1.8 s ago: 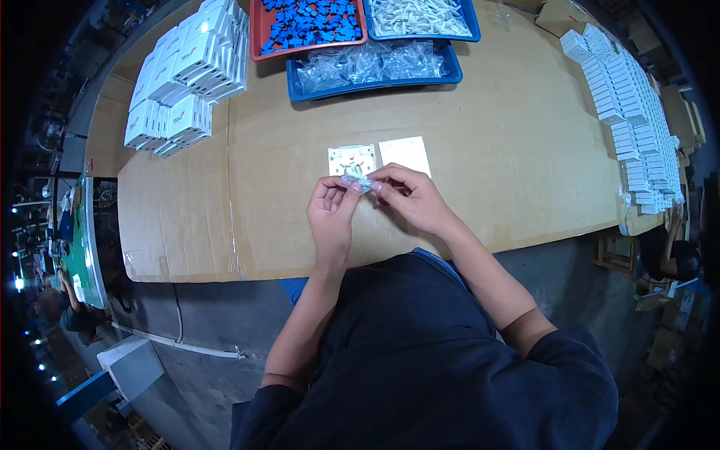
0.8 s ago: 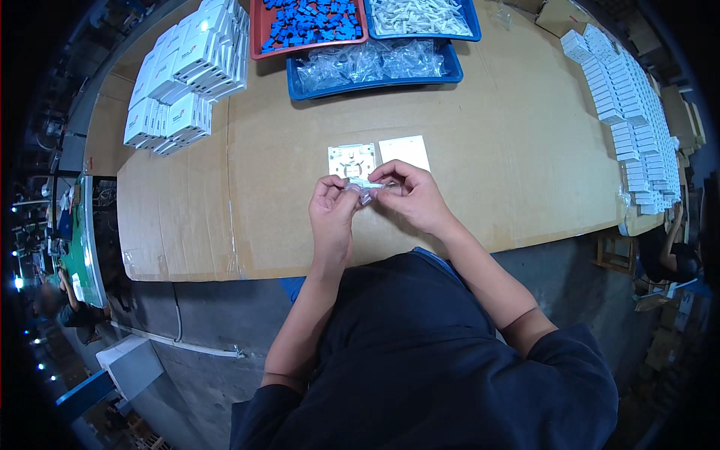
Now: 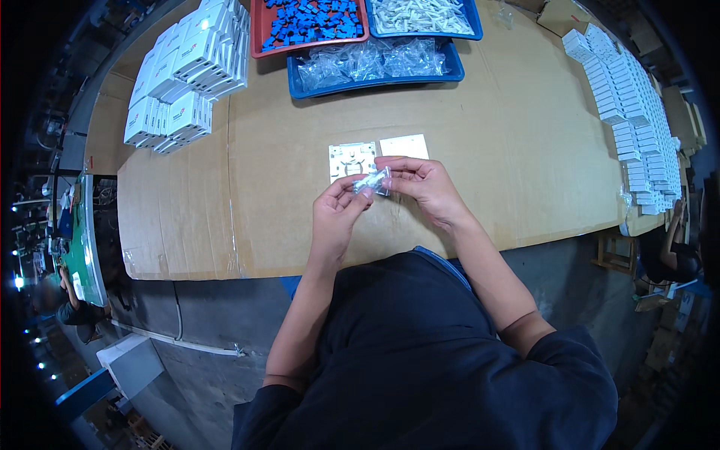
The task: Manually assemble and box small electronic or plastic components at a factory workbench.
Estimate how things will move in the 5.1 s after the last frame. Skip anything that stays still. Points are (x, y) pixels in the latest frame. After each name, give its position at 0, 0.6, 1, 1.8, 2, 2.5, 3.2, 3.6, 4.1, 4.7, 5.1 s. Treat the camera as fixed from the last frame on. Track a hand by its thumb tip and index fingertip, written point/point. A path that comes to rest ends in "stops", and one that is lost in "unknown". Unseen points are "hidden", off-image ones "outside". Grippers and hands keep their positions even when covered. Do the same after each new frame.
small clear bag of hardware: (374, 181) (372, 184) (372, 184) (373, 186) (377, 188) (375, 188) (355, 167) (353, 169) (354, 173) stops
left hand: (367, 191)/(364, 175) (364, 191)/(365, 182) (362, 189)/(367, 180) (360, 189)/(363, 175) (363, 190)/(364, 180) (356, 182)/(362, 182) (342, 171)/(342, 163) (341, 169)/(337, 164) (349, 184)/(346, 171) (358, 196)/(349, 177) (361, 196)/(351, 177)
right hand: (387, 181)/(378, 165) (387, 179)/(382, 174) (389, 178)/(387, 176) (387, 180)/(387, 178) (390, 181)/(389, 178) (393, 177)/(384, 174) (370, 168)/(367, 159) (366, 170)/(369, 161) (369, 177)/(372, 174) (372, 178)/(374, 173) (377, 173)/(374, 167)

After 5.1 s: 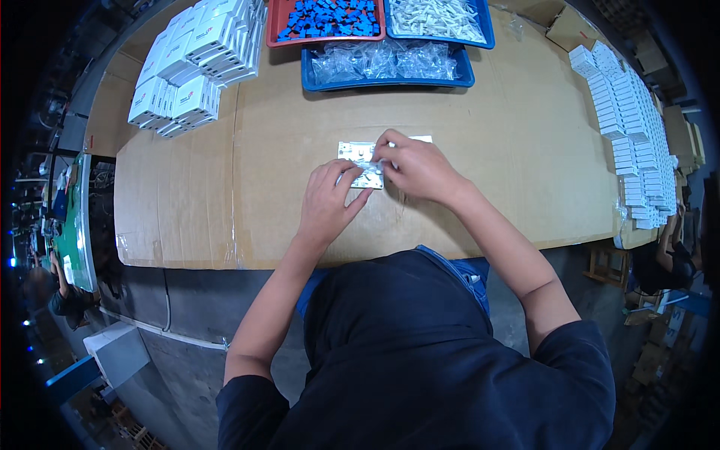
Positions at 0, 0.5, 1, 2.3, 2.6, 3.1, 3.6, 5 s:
small blue terminal block: hidden hidden hidden hidden hidden hidden outside (461, 56)
left hand: (367, 192)/(358, 173) (368, 191)/(364, 171) (371, 193)/(365, 174) (362, 188)/(342, 146) stops
right hand: (385, 171)/(382, 164) (387, 169)/(385, 166) (385, 166)/(383, 164) (390, 71)/(386, 63) outside outside outside (473, 68)/(466, 42)

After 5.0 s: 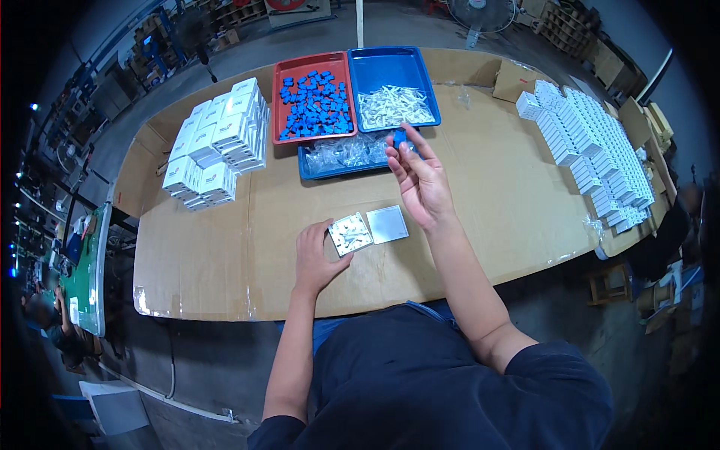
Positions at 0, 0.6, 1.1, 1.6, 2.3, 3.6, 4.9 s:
small clear bag of hardware: (351, 236) (354, 244) (353, 246) hidden hidden (354, 244) (359, 252)
white square plastic housing: (350, 234) (354, 242) (351, 246) (348, 248) (346, 248) (353, 242) (361, 254)
white square cover with logo: (387, 224) (387, 224) (387, 224) (387, 224) (387, 224) (381, 219) (392, 205)
small blue terminal block: (399, 138) (397, 187) (350, 227) (339, 238) (337, 235) (339, 230) (380, 263)
left hand: (350, 254)/(332, 223) (352, 266)/(333, 230) (351, 265)/(329, 230) (352, 265)/(329, 231) (349, 267)/(330, 232) (368, 264)/(335, 234) (334, 239)/(373, 235)
right hand: (406, 145)/(401, 128) (394, 191)/(390, 182) (353, 234)/(350, 222) (343, 244)/(340, 232) (341, 252)/(340, 240) (390, 223)/(389, 222) (409, 184)/(378, 185)

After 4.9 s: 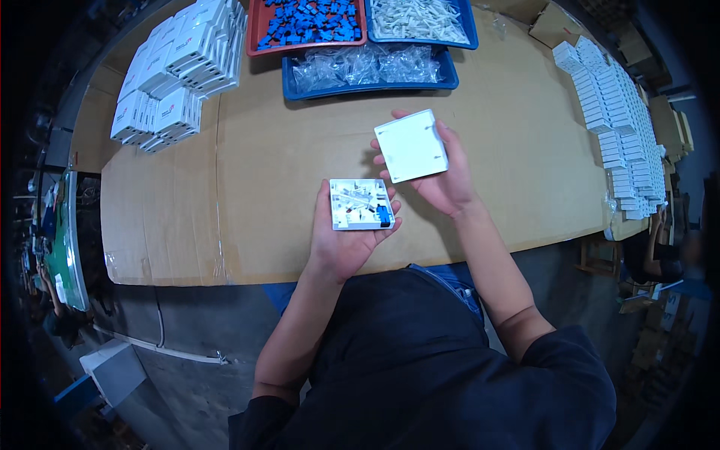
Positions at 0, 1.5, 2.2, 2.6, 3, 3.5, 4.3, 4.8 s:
white square plastic housing: (361, 204) (366, 211) (367, 214) (361, 224) (359, 239) (359, 243) (368, 214) (370, 223)
white square cover with logo: (412, 146) (360, 188) (358, 192) (370, 213) (368, 234) (371, 238) (382, 229) (384, 235)
left hand: (326, 183)/(379, 179) (335, 184)/(378, 177) (338, 186)/(377, 178) (331, 185)/(374, 175) (304, 201)/(376, 180) (305, 213)/(378, 184) (372, 231)/(369, 196) (378, 240)/(377, 201)
right hand: (438, 121)/(392, 115) (365, 191)/(346, 183) (356, 194)/(344, 189) (372, 241)/(348, 189) (380, 276)/(346, 212) (386, 281)/(347, 218) (399, 211)/(384, 186) (401, 229)/(394, 196)

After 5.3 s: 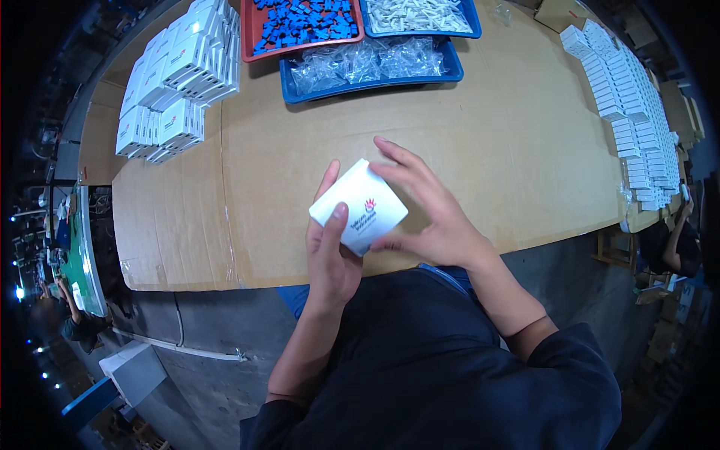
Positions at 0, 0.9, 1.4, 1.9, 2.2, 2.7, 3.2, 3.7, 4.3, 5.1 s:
white square plastic housing: (358, 209) (374, 214) (380, 212) (381, 207) (379, 208) (378, 207) (377, 208) (375, 209) (376, 219) (372, 230)
white square cover with logo: (362, 209) (385, 207) (402, 179) (382, 175) (376, 186) (372, 187) (370, 187) (366, 186) (368, 200) (378, 224)
left hand: (339, 205)/(338, 169) (346, 191)/(384, 184) (345, 190)/(388, 181) (349, 189)/(392, 182) (343, 188)/(389, 180) (342, 190)/(389, 182) (341, 191)/(388, 181) (344, 189)/(383, 180) (348, 191)/(385, 183) (341, 196)/(376, 187)
right hand: (378, 239)/(374, 167) (377, 236)/(366, 189) (413, 176)/(382, 163) (394, 178)/(370, 162) (384, 193)/(362, 175) (378, 189)/(357, 180) (373, 188)/(358, 180) (367, 187)/(355, 185) (367, 206)/(356, 193) (380, 252)/(356, 196)

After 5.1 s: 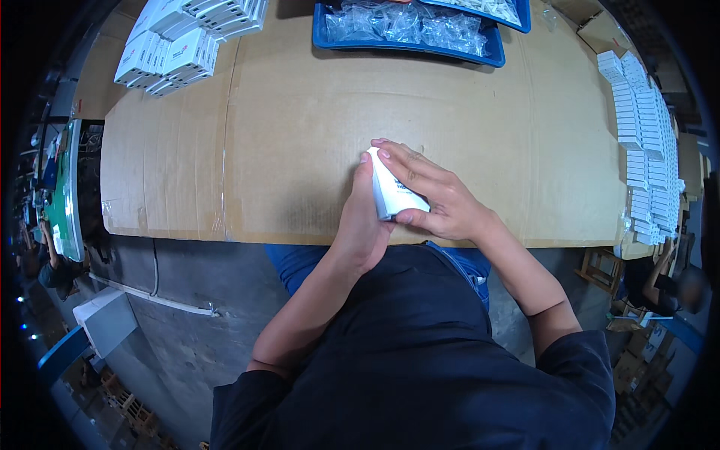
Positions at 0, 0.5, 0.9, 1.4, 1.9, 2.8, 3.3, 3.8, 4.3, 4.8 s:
white square plastic housing: (387, 197) (385, 200) (386, 196) (384, 192) (378, 177) (367, 173) (387, 184) (398, 174) (405, 176) (398, 176)
white square cover with logo: (398, 191) (396, 197) (397, 207) (398, 199) (398, 181) (381, 177) (404, 181) (441, 138) (411, 145) (399, 155)
left hand: (363, 154)/(398, 152) (356, 160)/(394, 154) (376, 172)/(403, 156) (370, 185)/(406, 132) (337, 191)/(366, 122) (328, 168)/(358, 126) (363, 142)/(410, 146) (364, 147)/(417, 148) (371, 147)/(417, 141) (366, 148)/(412, 143)
right hand: (394, 221)/(380, 157) (393, 234)/(376, 166) (396, 245)/(385, 183) (399, 248)/(389, 187) (371, 240)/(393, 146) (369, 224)/(376, 152) (395, 220)/(386, 148) (473, 124)/(419, 106) (420, 155)/(392, 131) (405, 160)/(384, 143)

